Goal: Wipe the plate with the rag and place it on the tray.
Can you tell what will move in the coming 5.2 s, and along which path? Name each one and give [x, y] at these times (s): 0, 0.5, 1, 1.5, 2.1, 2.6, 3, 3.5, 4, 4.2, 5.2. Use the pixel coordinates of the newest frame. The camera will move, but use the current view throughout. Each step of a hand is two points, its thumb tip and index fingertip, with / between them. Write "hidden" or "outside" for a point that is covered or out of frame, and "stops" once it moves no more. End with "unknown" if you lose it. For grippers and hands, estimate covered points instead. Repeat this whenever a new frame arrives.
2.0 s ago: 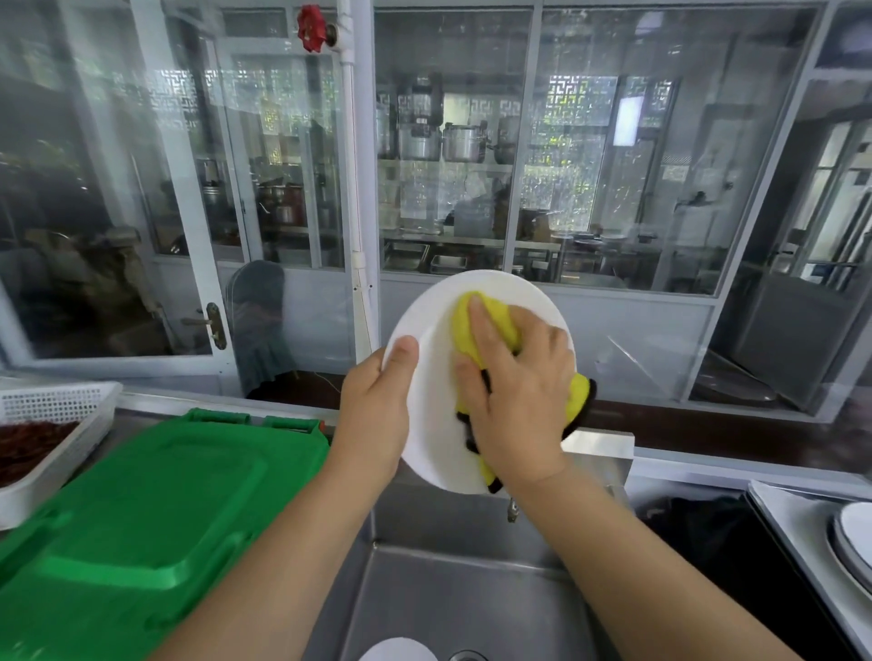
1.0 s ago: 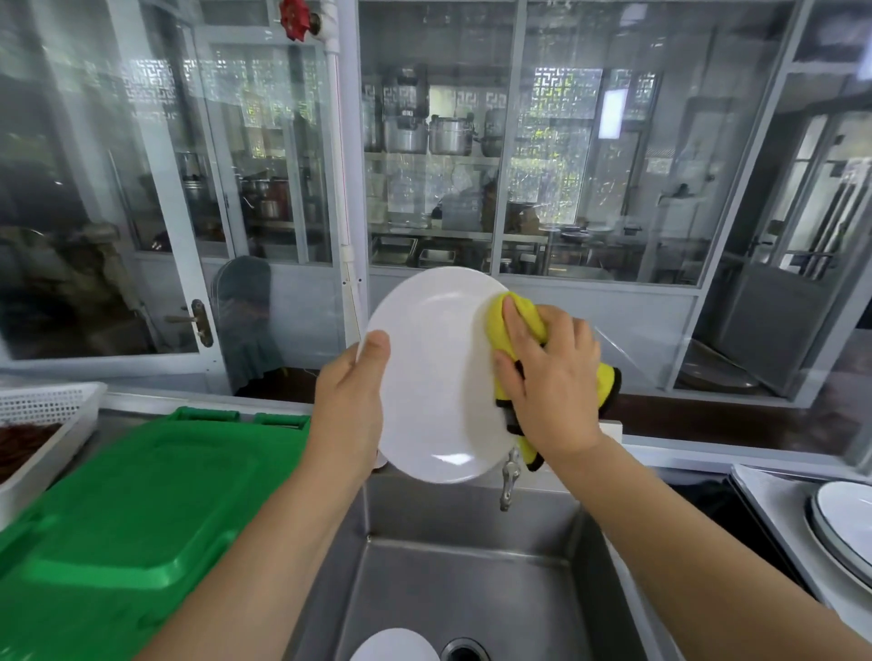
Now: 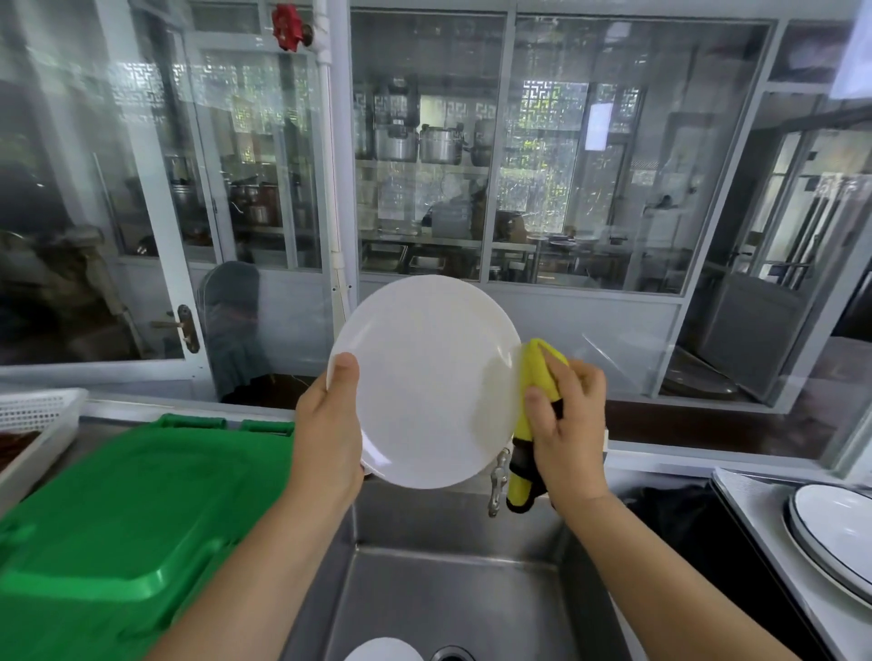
white plate: [425, 382] [436, 392] [433, 409] [441, 414] [431, 402] [459, 438] [455, 421] [463, 434] [459, 435] [471, 417] [455, 439]
yellow rag with black trim: [535, 416] [533, 443] [499, 461] [510, 424] [509, 429] [505, 365] [518, 391] [533, 425] [515, 396] [524, 402] [512, 399]
left hand: [343, 352]/[367, 352] [369, 371]/[360, 377] [391, 387]/[399, 389] [382, 377]/[396, 373] [380, 360]/[391, 366] [429, 377]/[442, 377] [442, 381]/[446, 380] [464, 414]/[454, 394] [468, 413]/[461, 410] [464, 403]/[460, 387] [455, 400]/[455, 397]
right hand: [530, 386]/[531, 353] [503, 393]/[508, 386] [446, 454]/[446, 434] [473, 400]/[501, 361] [476, 439]/[457, 407] [446, 373]/[435, 340] [517, 322]/[501, 321] [541, 360]/[533, 363] [508, 344]/[498, 329] [536, 342]/[526, 353] [498, 341]/[488, 328]

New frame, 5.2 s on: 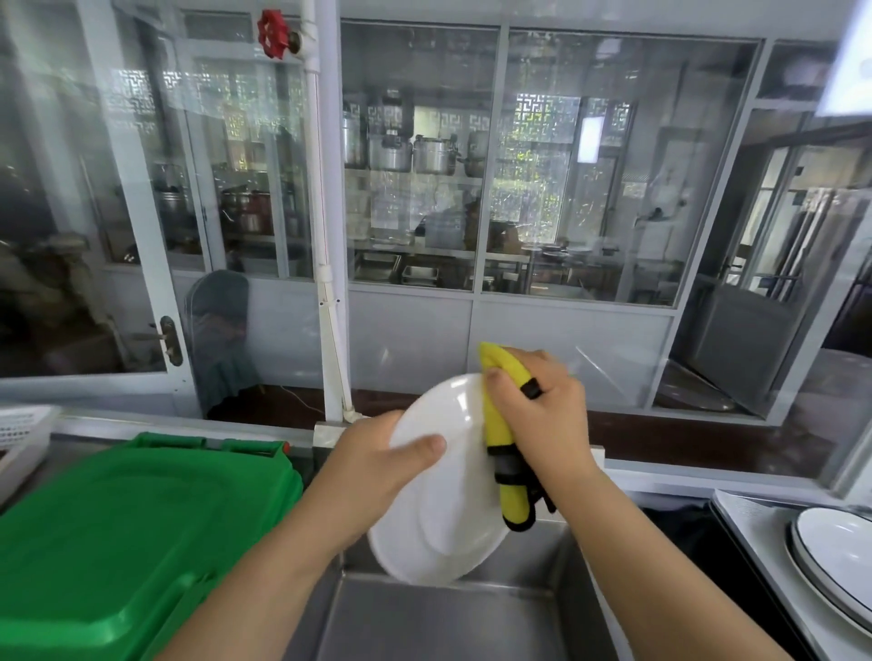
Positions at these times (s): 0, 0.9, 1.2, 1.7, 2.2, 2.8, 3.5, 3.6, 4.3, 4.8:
white plate: [444, 480] [406, 402] [377, 397] [374, 470] [428, 492] [694, 551] outside outside outside outside
yellow rag with black trim: [507, 433] [417, 500] [452, 512] [389, 495] [506, 555] outside outside outside outside outside
left hand: [443, 437]/[444, 431] [337, 387]/[352, 383] [294, 384]/[307, 372] [313, 434]/[321, 425] [370, 446]/[379, 449] [681, 501]/[699, 491] outside outside outside outside
right hand: [492, 369]/[480, 355] [350, 502]/[340, 459] [413, 515]/[396, 470] [331, 471]/[345, 420] [460, 549]/[458, 496] [864, 603]/outside outside outside outside outside

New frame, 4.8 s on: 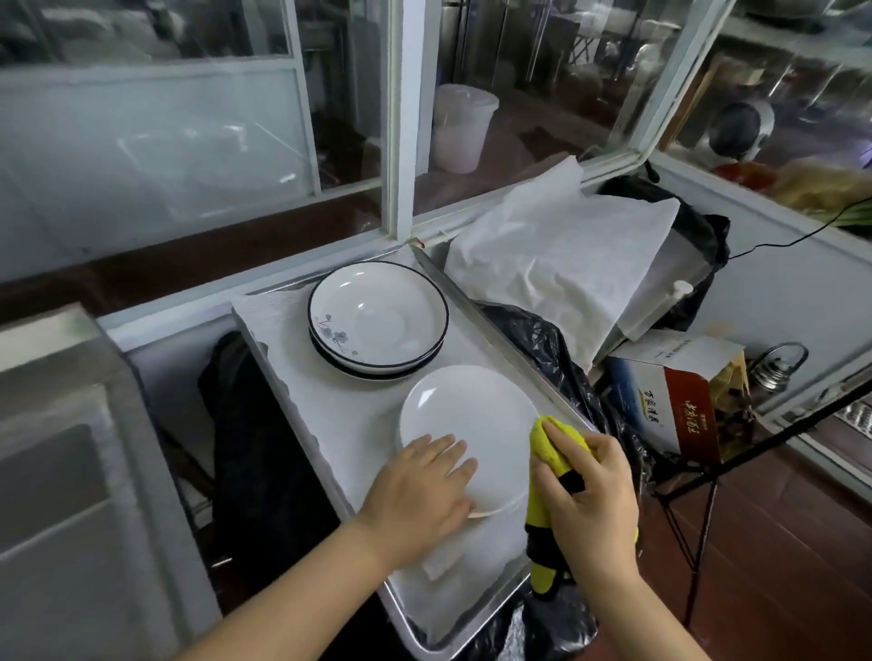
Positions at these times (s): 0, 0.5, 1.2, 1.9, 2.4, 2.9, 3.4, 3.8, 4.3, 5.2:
yellow rag with black trim: [552, 499] [20, 647] outside outside outside hidden hidden hidden hidden hidden
left hand: [467, 512]/[468, 473] outside outside outside unknown
right hand: [535, 463]/[542, 425] outside outside outside outside unknown

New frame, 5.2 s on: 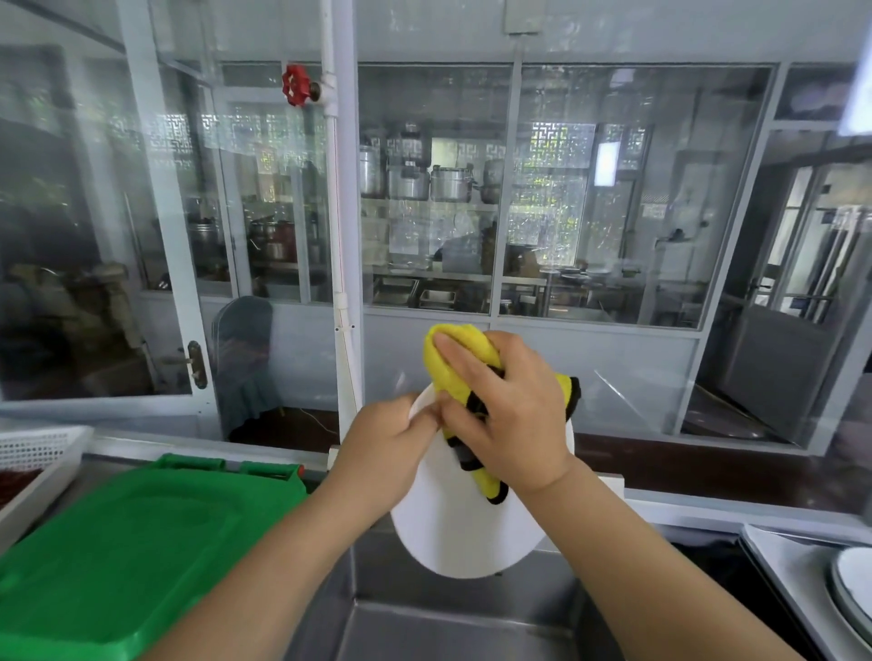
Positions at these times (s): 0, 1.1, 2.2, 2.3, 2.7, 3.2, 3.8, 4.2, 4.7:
white plate: [470, 480] [474, 449] [461, 422] [461, 419] [451, 393] [435, 410] [456, 421] [453, 416] [456, 431]
yellow rag with black trim: [484, 395] [506, 387] [547, 410] [543, 410] [474, 480] [551, 444] [525, 467] [490, 482] [520, 433]
left hand: [440, 394]/[438, 434] [437, 393]/[440, 424] [393, 380]/[424, 397] [394, 380]/[422, 395] [371, 368]/[403, 377] [353, 384]/[381, 392] [428, 407]/[407, 400] [410, 396]/[419, 404] [415, 401]/[423, 407]
right hand: [446, 382]/[442, 332] [492, 359]/[505, 310] [524, 382]/[551, 341] [510, 379]/[538, 337] [411, 484]/[399, 435] [545, 408]/[556, 368] [512, 424]/[513, 388] [436, 479]/[435, 442] [470, 412]/[497, 369]

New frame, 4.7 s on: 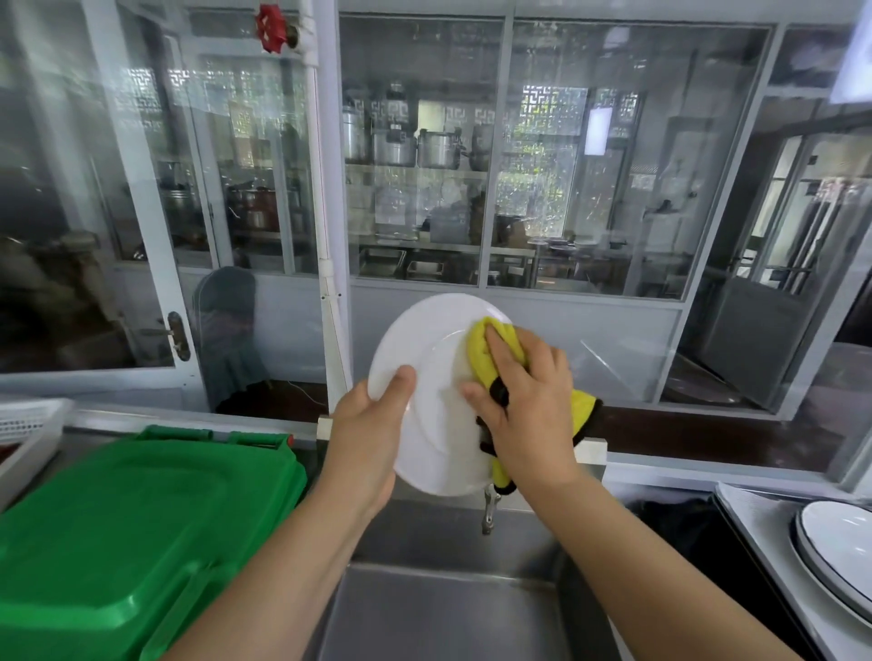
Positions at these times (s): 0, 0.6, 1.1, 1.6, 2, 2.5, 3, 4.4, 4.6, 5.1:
white plate: [447, 394] [443, 396] [466, 429] [463, 446] [477, 370] [459, 436] [460, 376] [420, 419] [455, 429] [726, 530]
yellow rag with black trim: [511, 395] [518, 403] [495, 371] [488, 371] [531, 398] [516, 393] [532, 414] [419, 492] [482, 518] outside
left hand: [405, 364]/[414, 371] [403, 360]/[418, 368] [456, 376]/[461, 380] [462, 391]/[455, 417] [458, 387]/[470, 377] [464, 409]/[460, 402] [446, 375]/[442, 355] [363, 400]/[395, 412] [400, 410]/[421, 414] [691, 478]/[707, 478]
right hand: [461, 374]/[489, 332] [482, 387]/[486, 351] [472, 332]/[470, 298] [456, 330]/[449, 302] [548, 336]/[530, 339] [487, 346]/[492, 314] [536, 351]/[532, 358] [369, 495]/[368, 459] [452, 523]/[438, 486] outside

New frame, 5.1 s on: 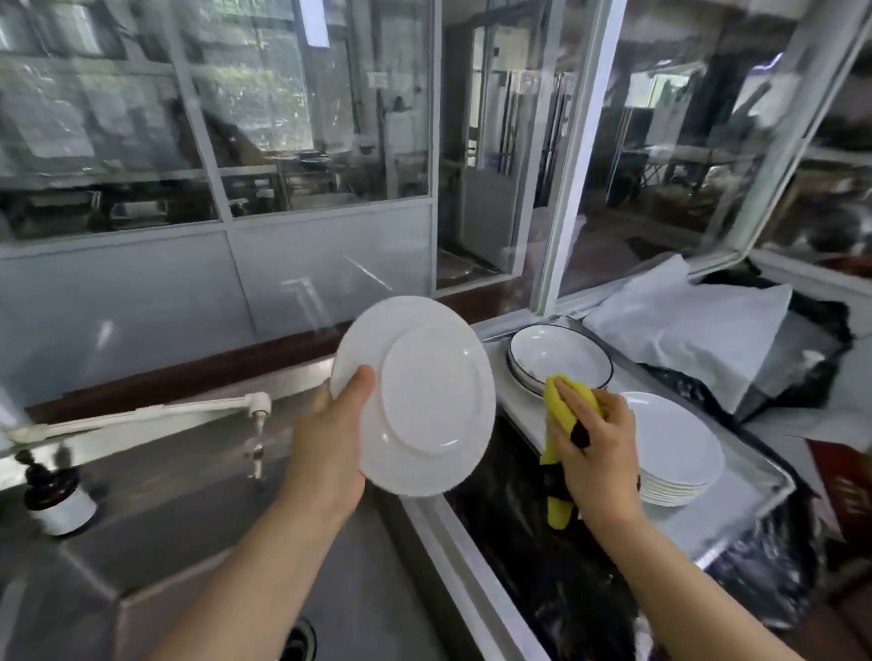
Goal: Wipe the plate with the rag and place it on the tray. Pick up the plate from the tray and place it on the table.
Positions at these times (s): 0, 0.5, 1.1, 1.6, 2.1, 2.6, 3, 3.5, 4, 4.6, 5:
white plate: [413, 395] [667, 398] [668, 425] [661, 433] stops
yellow rag with black trim: [565, 447] [785, 474] [826, 488] [812, 486] [739, 444] [674, 442] [656, 418] [629, 440] [455, 486] [414, 635] [495, 596]
left hand: [367, 363]/[375, 358] [677, 403]/[673, 392] [680, 450]/[694, 449] [706, 478]/[683, 468] [665, 469]/[634, 414] [649, 459]/[599, 398] [638, 454]/[596, 396] [603, 427]/[592, 418] [425, 492]/[426, 480] [340, 612]/[345, 601] [458, 630]/[463, 608]
right hand: [549, 422]/[556, 383] [774, 448]/[784, 420] [810, 465]/[825, 438] [793, 465]/[811, 438] [717, 417]/[721, 397] [638, 440]/[627, 417] [624, 407]/[615, 386] [607, 425]/[598, 396] [459, 474]/[449, 406] [431, 608]/[424, 584] [540, 603]/[544, 577]

